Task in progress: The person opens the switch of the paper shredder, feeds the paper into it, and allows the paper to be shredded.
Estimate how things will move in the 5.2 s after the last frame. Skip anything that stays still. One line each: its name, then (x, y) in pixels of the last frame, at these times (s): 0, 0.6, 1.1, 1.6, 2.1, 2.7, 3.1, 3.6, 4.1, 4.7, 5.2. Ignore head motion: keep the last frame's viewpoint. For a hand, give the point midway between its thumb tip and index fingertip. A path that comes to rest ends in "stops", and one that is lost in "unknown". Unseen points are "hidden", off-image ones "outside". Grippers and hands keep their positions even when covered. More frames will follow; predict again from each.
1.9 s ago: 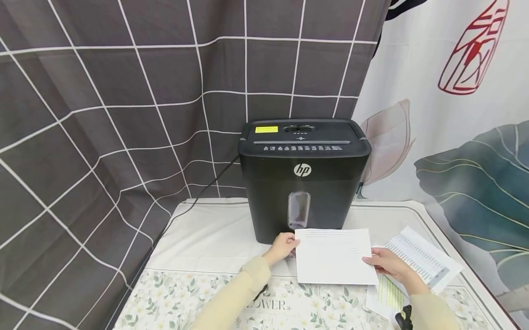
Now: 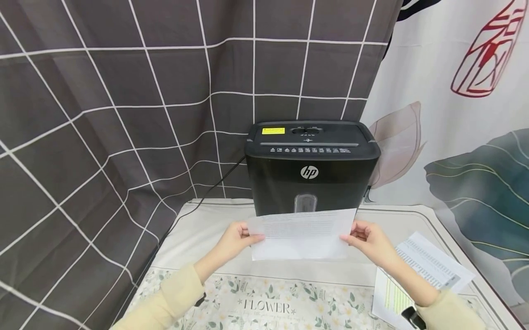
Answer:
white sheet with paragraphs of text: (301, 236) (303, 202) (307, 171) (312, 139) (312, 118) (311, 119) (311, 117) (312, 123) (311, 128) (312, 134) (310, 141)
left hand: (260, 241) (261, 203) (262, 171) (263, 143) (265, 124) (269, 122) (268, 122) (270, 130) (269, 137) (272, 137) (274, 136)
right hand: (348, 239) (363, 208) (369, 181) (370, 146) (369, 125) (367, 124) (366, 121) (365, 129) (361, 138) stops

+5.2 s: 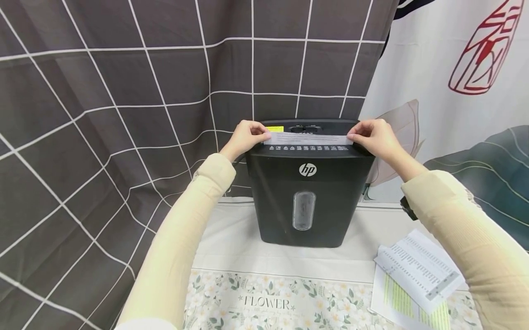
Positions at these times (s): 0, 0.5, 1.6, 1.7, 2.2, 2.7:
left hand: (273, 134) (273, 135) (276, 129) (279, 132) (297, 154) (318, 197)
right hand: (355, 136) (357, 134) (364, 133) (364, 134) (374, 143) (420, 169)

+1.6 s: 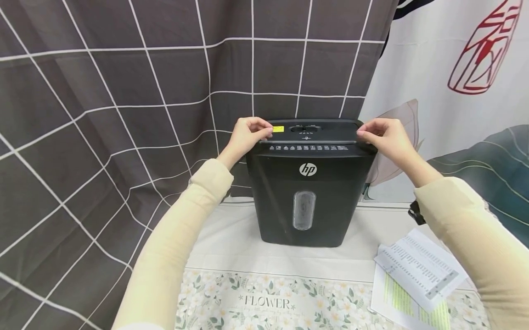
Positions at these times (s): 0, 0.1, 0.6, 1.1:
left hand: (276, 129) (279, 132) (297, 154) (318, 197)
right hand: (364, 133) (364, 134) (374, 143) (419, 169)

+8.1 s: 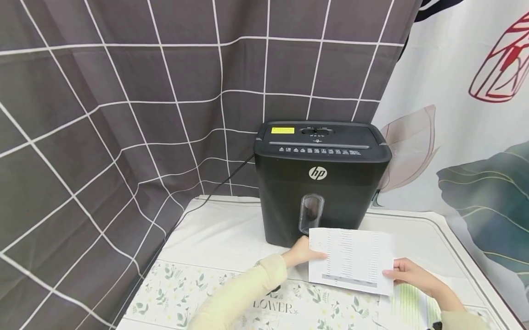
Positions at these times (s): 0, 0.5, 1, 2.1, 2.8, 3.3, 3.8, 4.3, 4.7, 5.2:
white sheet with printed table: (351, 260) (328, 248) (307, 246) (301, 237) (307, 180) (321, 112) (323, 103) (322, 110) (319, 116) (319, 118)
left hand: (330, 253) (307, 244) (283, 248) (269, 243) (266, 185) (272, 123) (277, 111) (281, 117) (280, 126) (279, 130)

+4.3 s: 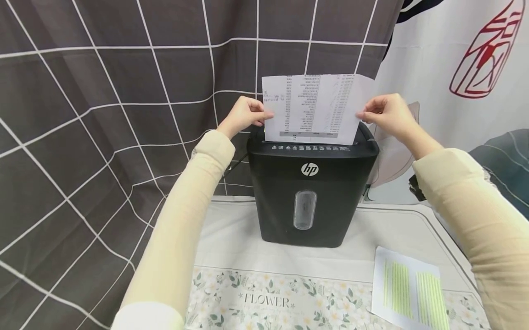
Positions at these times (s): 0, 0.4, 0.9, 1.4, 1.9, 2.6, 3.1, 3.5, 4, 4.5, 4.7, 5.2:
white sheet with printed table: (312, 109) (309, 115) (309, 116) (309, 123) (309, 130) (308, 139) hidden hidden hidden hidden hidden hidden
left hand: (273, 116) (272, 125) (272, 129) (273, 131) (274, 131) (280, 128) (280, 128) (282, 124) (290, 124) (315, 140) (312, 143) (317, 179)
right hand: (365, 116) (361, 124) (358, 129) (355, 132) (355, 131) (352, 128) (354, 125) (356, 124) (357, 124) (360, 133) (372, 138) (395, 168)

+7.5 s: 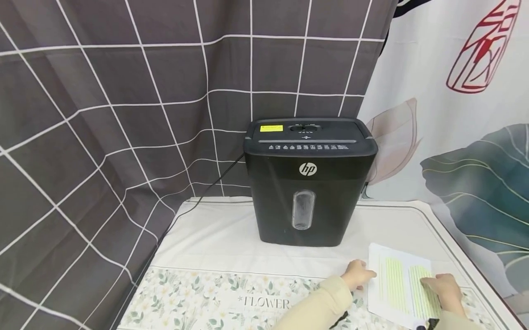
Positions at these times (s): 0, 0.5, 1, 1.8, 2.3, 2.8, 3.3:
white sheet with yellow-green highlighting: (403, 287) (397, 283) (384, 286) (361, 278) (343, 273) (329, 255) (324, 248)
right hand: (440, 286) (427, 279) (401, 266) (383, 256) (375, 256) (359, 262) (358, 254)

